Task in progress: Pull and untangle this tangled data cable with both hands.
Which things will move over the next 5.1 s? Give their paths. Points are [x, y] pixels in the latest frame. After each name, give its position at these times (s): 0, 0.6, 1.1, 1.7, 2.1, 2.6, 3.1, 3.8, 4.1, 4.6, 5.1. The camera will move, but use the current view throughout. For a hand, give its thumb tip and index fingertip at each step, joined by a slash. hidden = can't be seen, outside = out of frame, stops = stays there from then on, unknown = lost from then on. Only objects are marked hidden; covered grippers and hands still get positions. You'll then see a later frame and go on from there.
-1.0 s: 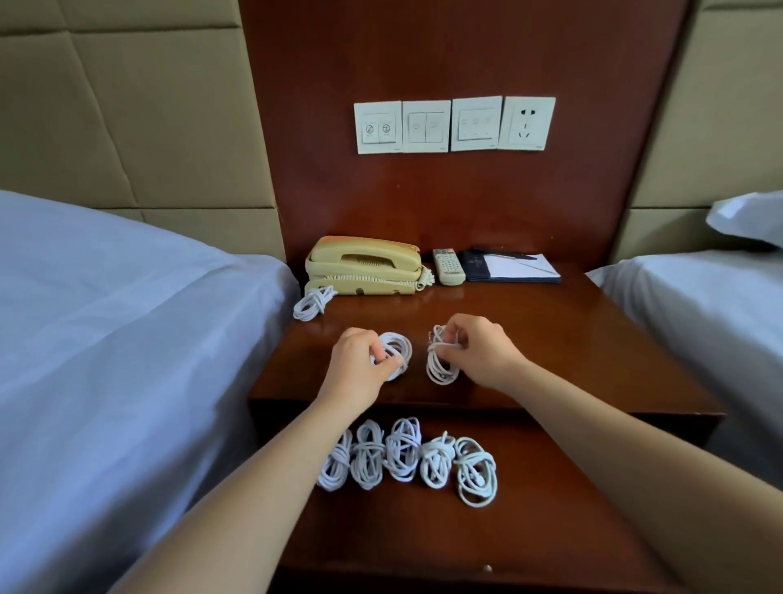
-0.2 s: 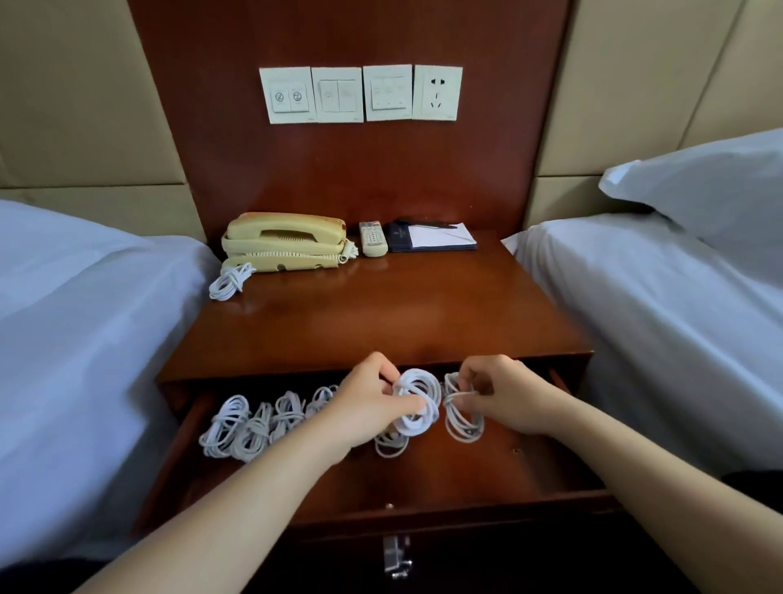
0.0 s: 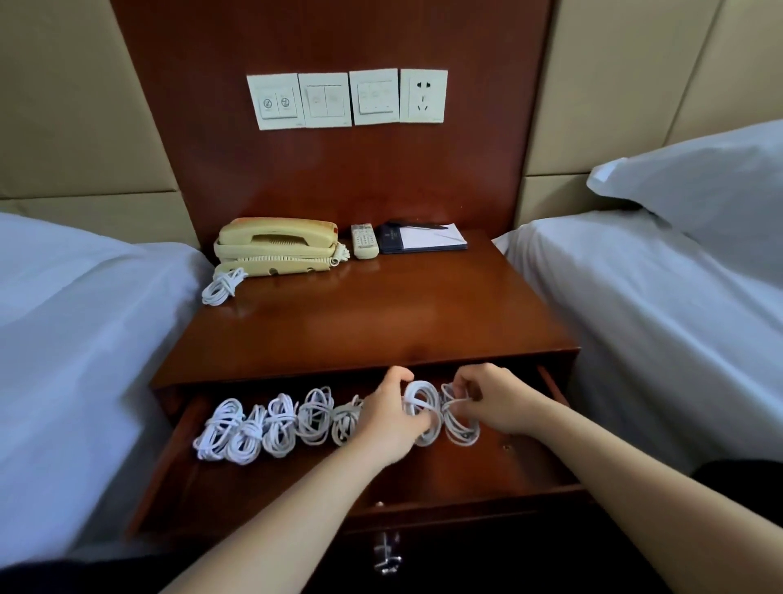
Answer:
coiled white data cable: [223, 287] [223, 287] [223, 287] [223, 287] [223, 287] [223, 287] [224, 289] [352, 309] [451, 365] [502, 407] [498, 403]
left hand: [433, 407]/[418, 379] [432, 436]/[407, 367] [426, 438]/[392, 407] [409, 405]/[400, 396] [263, 332]/[259, 339] [214, 300]/[196, 280] [207, 293]/[213, 293] [342, 319]/[348, 304] [433, 381]/[444, 369] [498, 432]/[473, 436] [489, 433]/[449, 455]
right hand: [448, 408]/[460, 401] [443, 407]/[444, 401] [458, 399]/[451, 394] [434, 384]/[435, 384] [327, 313]/[331, 318] [241, 291]/[258, 283] [234, 285]/[244, 293] [359, 308]/[367, 310] [458, 365]/[471, 369] [505, 389]/[519, 396] [507, 393]/[514, 392]

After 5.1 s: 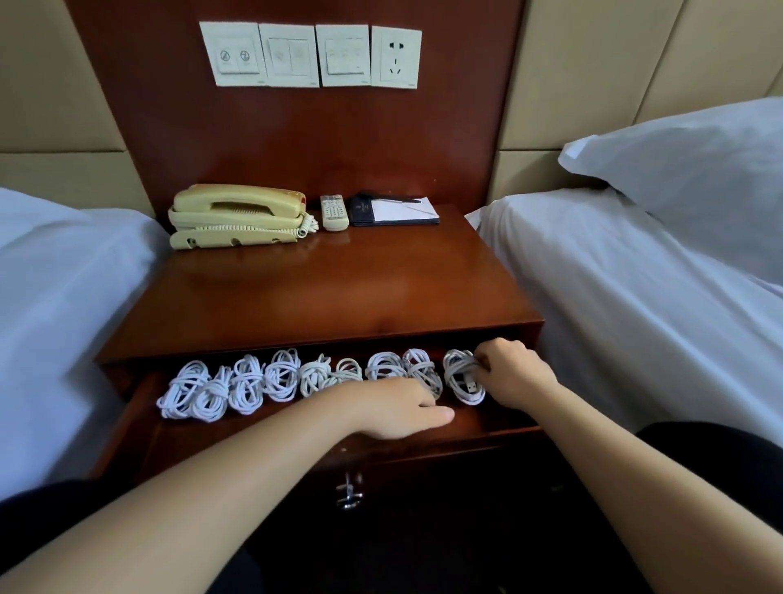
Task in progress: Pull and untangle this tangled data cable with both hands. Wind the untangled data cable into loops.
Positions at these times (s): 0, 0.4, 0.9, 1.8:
wooden nightstand drawer: [333, 423] [333, 423] [342, 409] [342, 373]
left hand: [452, 405]/[414, 427] [344, 456]/[331, 450] [332, 435]/[293, 351] [313, 313]/[295, 323]
right hand: [473, 367]/[480, 366] [408, 451]/[396, 420] [379, 442]/[387, 326] [390, 294]/[405, 299]

